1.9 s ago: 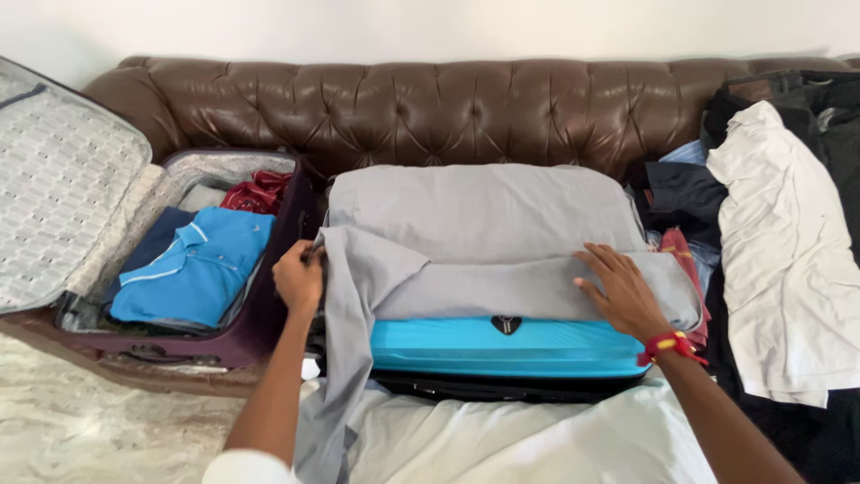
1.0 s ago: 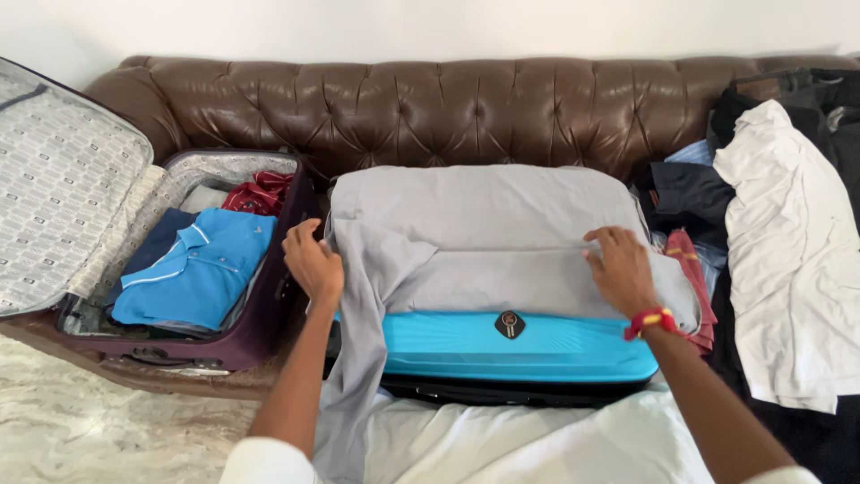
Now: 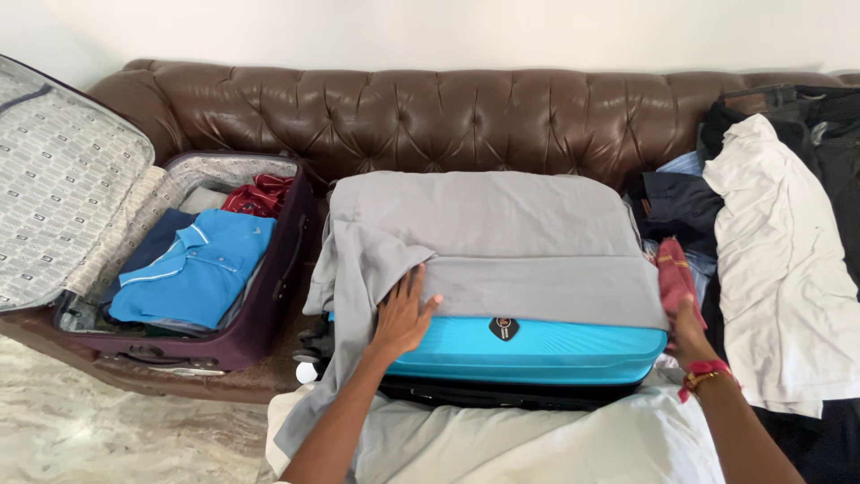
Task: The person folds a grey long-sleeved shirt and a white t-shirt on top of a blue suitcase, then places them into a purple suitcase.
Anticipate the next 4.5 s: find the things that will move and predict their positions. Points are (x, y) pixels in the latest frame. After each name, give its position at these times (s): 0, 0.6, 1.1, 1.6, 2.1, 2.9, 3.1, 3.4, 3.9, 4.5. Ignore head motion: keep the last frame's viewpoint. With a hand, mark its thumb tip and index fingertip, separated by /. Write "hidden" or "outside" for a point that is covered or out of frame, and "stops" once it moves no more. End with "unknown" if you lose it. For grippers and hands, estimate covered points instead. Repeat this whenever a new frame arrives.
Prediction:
left hand: (439, 298)/(417, 265) (434, 284)/(408, 260) (431, 285)/(405, 261) (430, 287)/(405, 264) (432, 292)/(407, 269) (430, 290)/(406, 267) (430, 289)/(406, 266) (430, 293)/(407, 267) (429, 293)/(406, 270) (455, 291)/(440, 271)
right hand: (676, 294)/(654, 304) (717, 342)/(710, 340) (570, 303)/(573, 286) (620, 289)/(653, 263) (497, 306)/(501, 273) stops

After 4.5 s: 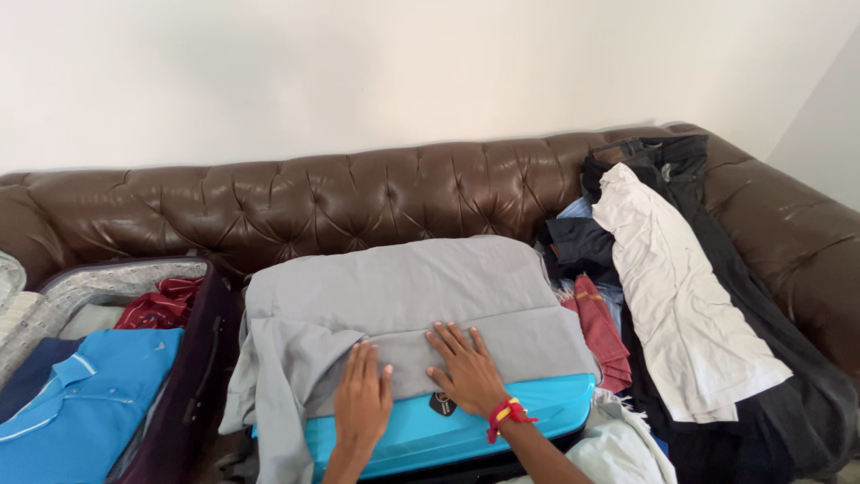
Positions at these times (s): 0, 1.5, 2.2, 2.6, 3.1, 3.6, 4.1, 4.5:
grey long-sleeved shirt: (407, 323) (411, 322) (416, 320) (410, 314) (420, 316) stops
left hand: (388, 366)/(371, 345) (316, 445)/(282, 398) (358, 389)/(322, 353) (299, 373)/(288, 323) (278, 377)/(273, 360) (269, 385)/(270, 361) (328, 355)/(327, 353) (324, 379)/(322, 334)
right hand: (429, 370)/(430, 332) (408, 384)/(398, 366) (470, 366)/(472, 368) (536, 300)/(530, 303) (600, 288)/(605, 291) (613, 307)/(603, 299) (583, 297)/(584, 288) (636, 305)/(633, 302)

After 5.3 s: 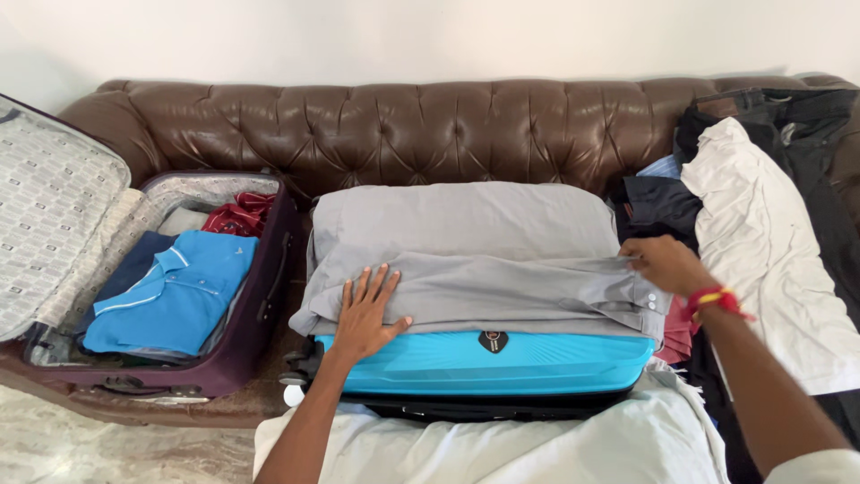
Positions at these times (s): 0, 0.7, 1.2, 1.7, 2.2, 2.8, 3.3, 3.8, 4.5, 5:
grey long-sleeved shirt: (476, 261) (473, 258) (471, 262) (471, 259) (472, 269) (470, 288) (470, 287) (483, 303) stops
left hand: (410, 322)/(395, 272) (407, 317)/(381, 266) (304, 314)/(298, 336) (321, 308)/(306, 312) (302, 335)/(279, 330) (331, 321)/(295, 303) (393, 293)/(370, 260) (368, 238)/(350, 224) (364, 191)/(356, 195) (354, 189)/(350, 175)
right hand: (630, 265)/(624, 255) (619, 240)/(626, 228) (569, 300)/(575, 264) (646, 300)/(638, 319) (646, 316)/(663, 311) (630, 297)/(664, 264) (565, 288)/(572, 253) (604, 207)/(611, 203) (579, 197)/(584, 204) (600, 207)/(592, 186)

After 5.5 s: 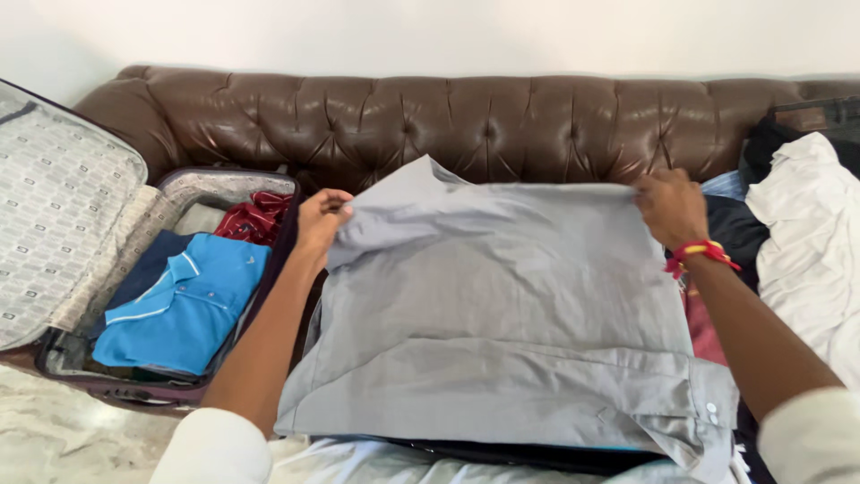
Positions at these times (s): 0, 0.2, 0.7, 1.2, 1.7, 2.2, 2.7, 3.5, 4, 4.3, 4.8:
grey long-sleeved shirt: (497, 316) (500, 321) (496, 335) (497, 336) (495, 327) (491, 331) (496, 347) (494, 336) (499, 351) (496, 347) (491, 343)
left hand: (352, 211)/(350, 200) (335, 238)/(329, 229) (325, 297)/(328, 286) (440, 315)/(428, 277) (446, 276)/(431, 257) (455, 263)/(450, 231) (417, 304)/(417, 306) (496, 257)/(492, 241) (562, 349)/(596, 310) (443, 305)/(424, 282) (392, 300)/(382, 278)
right hand: (637, 199)/(635, 191) (678, 236)/(678, 223) (686, 347)/(680, 332) (535, 348)/(543, 306) (529, 354)/(536, 312) (527, 358)/(536, 316) (526, 357)/(535, 316) (528, 357)/(537, 315) (531, 354)/(541, 319) (530, 357)/(541, 324) (680, 289)/(693, 290)

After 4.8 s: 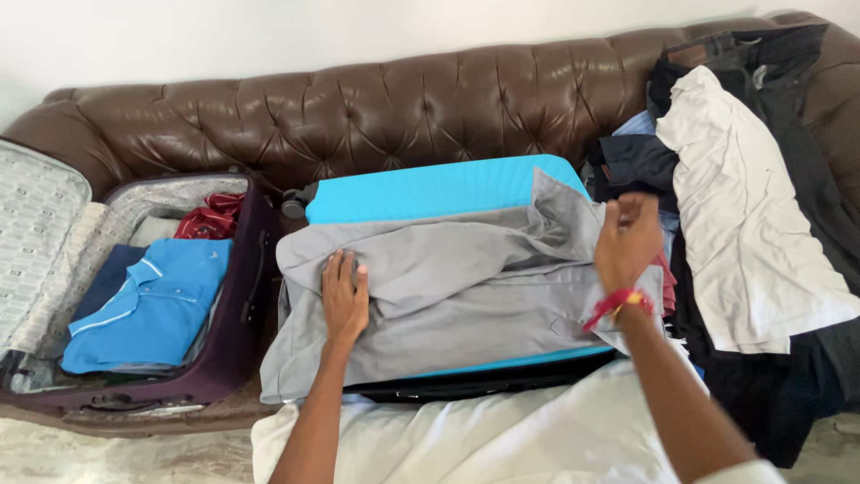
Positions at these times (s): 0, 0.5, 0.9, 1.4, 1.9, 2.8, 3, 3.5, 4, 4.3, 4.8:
grey long-sleeved shirt: (460, 289) (463, 287) (460, 292) (466, 290) (462, 290) (452, 291) (429, 295) (414, 297) (412, 296) (414, 298) (425, 290)
left hand: (363, 268)/(351, 254) (358, 280)/(328, 253) (348, 271)/(324, 247) (310, 287)/(270, 286) (290, 298)/(262, 300) (556, 298)/(538, 246) (514, 251)/(496, 230) (476, 257)/(448, 240) (501, 299)/(479, 263) (491, 301)/(473, 268) (517, 292)/(496, 260)
right hand: (610, 206)/(620, 205) (629, 213)/(627, 197) (698, 206)/(701, 195) (523, 263)/(532, 229) (563, 247)/(576, 221) (611, 241)/(609, 211) (551, 257)/(530, 227) (492, 292)/(489, 267) (512, 276)/(517, 242) (543, 270)/(577, 251) (556, 257)/(562, 250)

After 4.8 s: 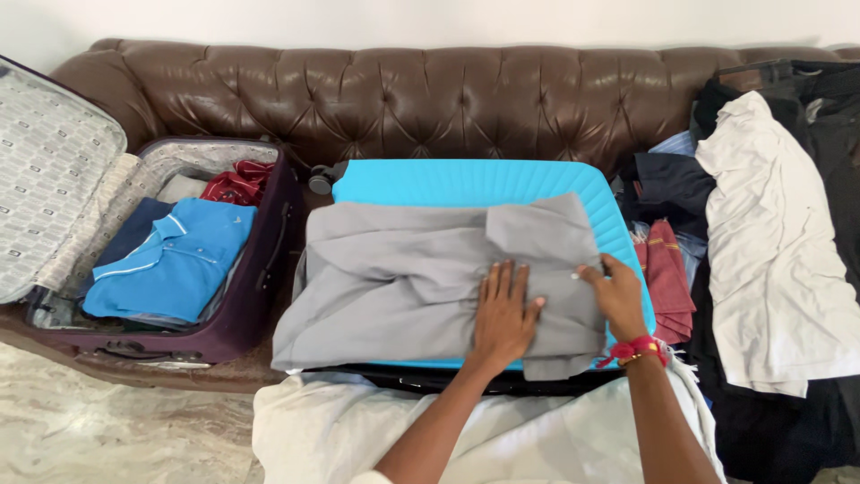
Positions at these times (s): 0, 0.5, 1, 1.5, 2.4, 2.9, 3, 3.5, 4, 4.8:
grey long-sleeved shirt: (446, 285) (495, 274) (454, 275) (451, 274) (454, 280) (493, 275) (482, 273) (454, 274) stops
left hand: (540, 300)/(522, 265) (582, 304)/(581, 269) (480, 261)/(482, 253) (507, 303)/(495, 264) (497, 325)/(490, 285) (527, 319)/(521, 280) (506, 285)/(511, 272) (415, 289)/(397, 273) (450, 291)/(420, 254) (445, 295)/(415, 258)
right hand: (582, 270)/(588, 264) (632, 245)/(645, 215) (499, 260)/(507, 222) (507, 249)/(517, 215) (553, 282)/(575, 272) (572, 238)/(577, 205) (540, 230)/(548, 192) (449, 251)/(463, 221) (460, 280)/(489, 246) (457, 283)/(486, 249)

